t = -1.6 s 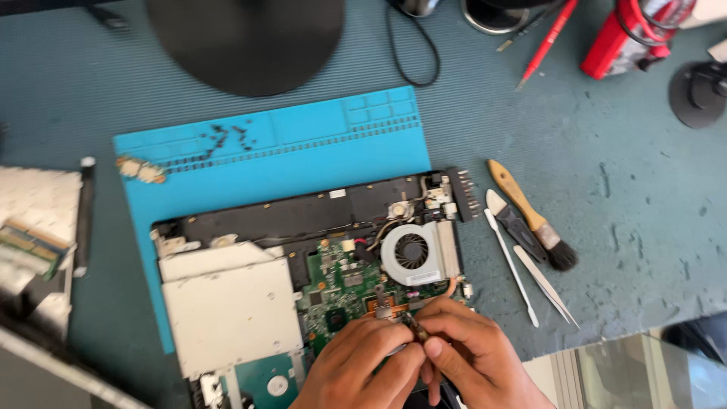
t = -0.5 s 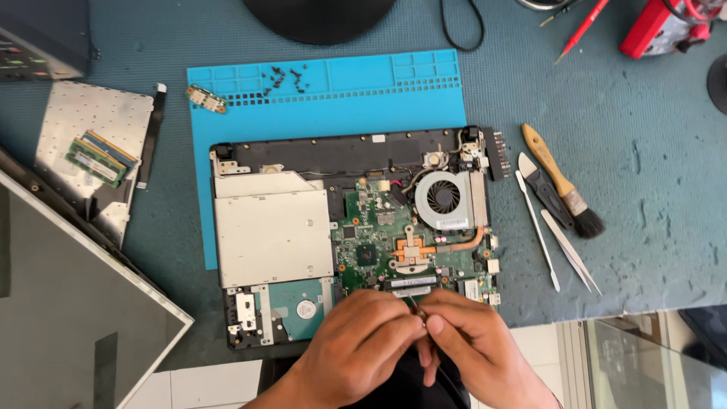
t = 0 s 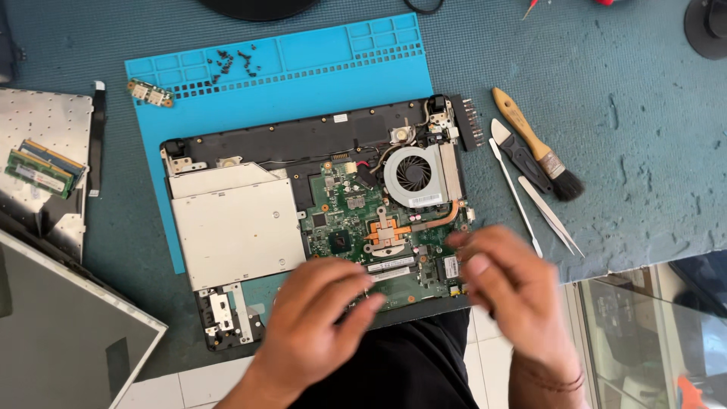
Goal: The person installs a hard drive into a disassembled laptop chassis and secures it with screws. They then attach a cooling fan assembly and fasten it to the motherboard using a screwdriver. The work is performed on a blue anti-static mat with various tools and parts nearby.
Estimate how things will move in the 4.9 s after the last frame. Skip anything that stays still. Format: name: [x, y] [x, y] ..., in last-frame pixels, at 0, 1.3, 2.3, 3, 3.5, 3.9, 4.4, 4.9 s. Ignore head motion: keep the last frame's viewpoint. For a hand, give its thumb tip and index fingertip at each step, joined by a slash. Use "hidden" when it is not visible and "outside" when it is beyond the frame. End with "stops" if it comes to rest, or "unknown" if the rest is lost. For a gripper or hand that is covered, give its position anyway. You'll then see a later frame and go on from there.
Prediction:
small black and red screwdriver with brass collar: [482, 273] [508, 214] [508, 211] [503, 211] [502, 209] [503, 210] [497, 208] [485, 201]
left hand: [382, 301]/[370, 281] [328, 251]/[311, 223] [329, 251]/[311, 221] [331, 249]/[315, 221] [329, 250]/[313, 222] [328, 251]/[312, 224] [293, 269]/[282, 243] [270, 290]/[242, 252]
right hand: [475, 262]/[457, 272] [503, 194]/[503, 196] [501, 190]/[501, 194] [498, 190]/[498, 194] [498, 192]/[498, 194] [499, 192]/[499, 196] [494, 193]/[493, 194] [483, 182]/[485, 183]

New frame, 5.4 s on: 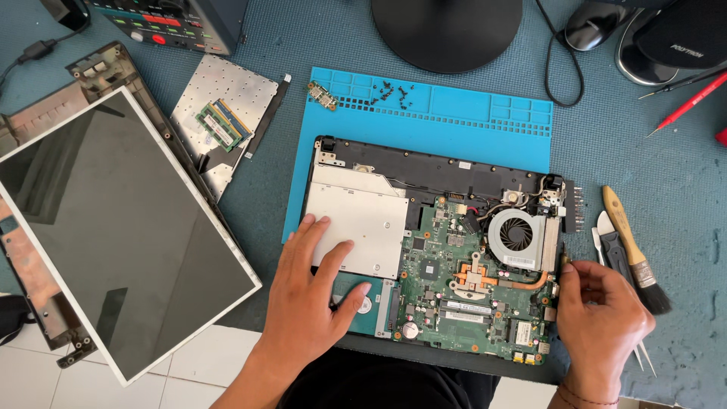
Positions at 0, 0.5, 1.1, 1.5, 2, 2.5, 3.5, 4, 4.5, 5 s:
small black and red screwdriver with brass collar: [569, 283] [568, 281] [567, 295] [569, 303] stops
open laptop chassis with green motherboard: [429, 250] [429, 250] [429, 250] [429, 250] [429, 250] [430, 250] [436, 250] [457, 253] [463, 235] [460, 233]
left hand: [365, 282]/[351, 244] [368, 277]/[352, 244] [456, 350]/[457, 297] [413, 345]/[436, 316] [408, 338]/[416, 339] [413, 344]/[414, 344] [408, 351]/[412, 356] [413, 357]/[413, 352] [437, 331]/[422, 309] [442, 330]/[425, 305]
right hand: [573, 267]/[575, 269] [574, 267]/[575, 269] [583, 285]/[584, 285] [587, 295]/[594, 290] [528, 347]/[559, 320] [506, 365]/[559, 315] [525, 368]/[570, 336] [570, 363]/[624, 340] [624, 320]/[692, 303] [632, 321]/[694, 300]

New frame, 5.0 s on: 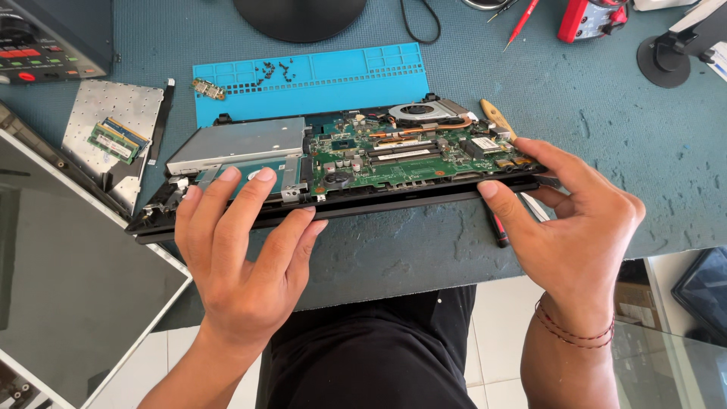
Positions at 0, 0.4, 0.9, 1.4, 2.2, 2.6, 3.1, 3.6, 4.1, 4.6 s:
small black and red screwdriver with brass collar: [493, 216] [493, 216] [493, 216] [493, 216] [493, 216] [493, 216] [496, 207] [496, 212] [506, 213] [508, 214]
open laptop chassis with green motherboard: [338, 157] [338, 153] [345, 198] [344, 204] [337, 201] stops
left hand: [318, 224]/[307, 215] [315, 222]/[308, 213] [331, 294]/[323, 292] [335, 297]/[325, 303] [328, 300]/[321, 305] [351, 263]/[332, 260] [341, 231]/[324, 200] [323, 221]/[321, 201] [301, 220]/[316, 203] [304, 220]/[316, 203]
right hand: [488, 179]/[522, 143] [489, 176]/[522, 138] [459, 269]/[488, 233] [448, 270]/[470, 253] [445, 269]/[464, 252] [489, 213]/[505, 202] [482, 190]/[487, 182] [483, 196]/[492, 193] [495, 194]/[498, 189] [491, 193]/[495, 194]

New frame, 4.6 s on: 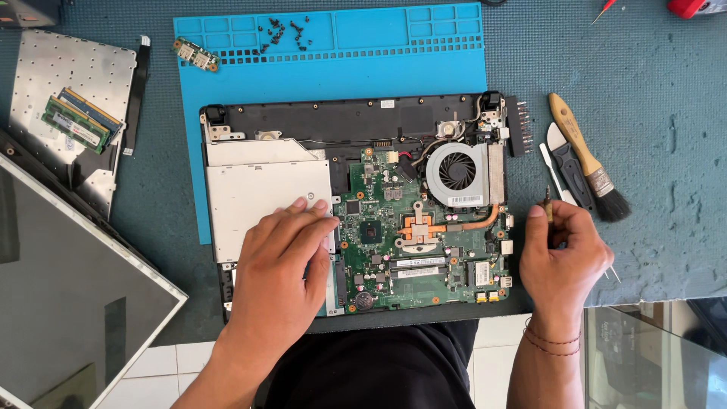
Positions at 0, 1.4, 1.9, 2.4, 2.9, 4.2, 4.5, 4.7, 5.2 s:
small black and red screwdriver with brass collar: [553, 231] [549, 225] [560, 214] [551, 219] [548, 216] [548, 213] [546, 214] stops
left hand: [319, 241]/[334, 222] [193, 252]/[210, 231] [199, 305]/[205, 286] [254, 324]/[240, 295] [255, 325]/[240, 294] [242, 327]/[209, 298] [249, 335]/[213, 302] [257, 333]/[223, 298] [244, 303]/[189, 251]
right hand: [541, 210]/[546, 211] [530, 207]/[541, 206] [549, 206]/[553, 202] [535, 207]/[543, 205] [535, 207]/[545, 196] [534, 204]/[540, 204] [532, 205]/[537, 202] [529, 205]/[534, 203] [527, 208]/[538, 208]

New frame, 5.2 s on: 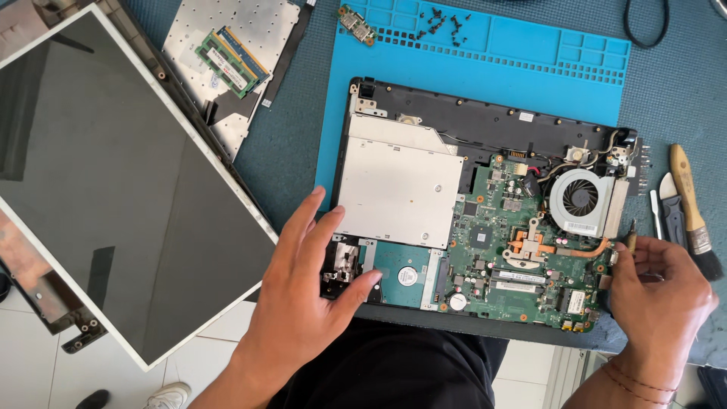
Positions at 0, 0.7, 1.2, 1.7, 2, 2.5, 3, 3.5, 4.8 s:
small black and red screwdriver with brass collar: [630, 259] [627, 261] [630, 261] [637, 262] [644, 266] [652, 272] [644, 252] stops
left hand: [375, 275]/[342, 212] [401, 268]/[353, 212] [366, 237]/[343, 190] [351, 225]/[345, 189] [354, 228]/[347, 191] [407, 242]/[393, 206] [420, 224]/[396, 177] [431, 227]/[402, 168] [442, 237]/[411, 174]
right hand: [622, 248]/[633, 249] [618, 247]/[629, 248] [620, 247]/[631, 249] [630, 252]/[635, 255] [632, 251]/[638, 252] [636, 256]/[652, 251] [629, 238]/[637, 236] [633, 232]/[644, 232] [635, 234]/[646, 245]

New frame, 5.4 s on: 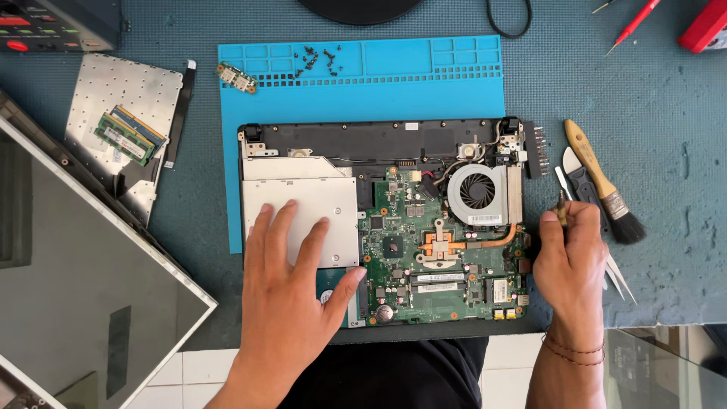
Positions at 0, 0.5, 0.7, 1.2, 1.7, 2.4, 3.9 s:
small black and red screwdriver with brass collar: [565, 229] [568, 229] [568, 230] [568, 226] [570, 227] [574, 239] [576, 273]
left hand: [361, 269]/[325, 223] [358, 266]/[326, 221] [356, 265]/[328, 222] [350, 264]/[328, 223] [355, 265]/[331, 224] [398, 265]/[380, 233] [539, 263]/[543, 260]
right hand: [553, 217]/[560, 216] [556, 215]/[564, 216] [556, 213]/[563, 217] [559, 213]/[566, 213] [557, 212]/[566, 212] [566, 230]/[566, 232] [553, 270]/[552, 267]

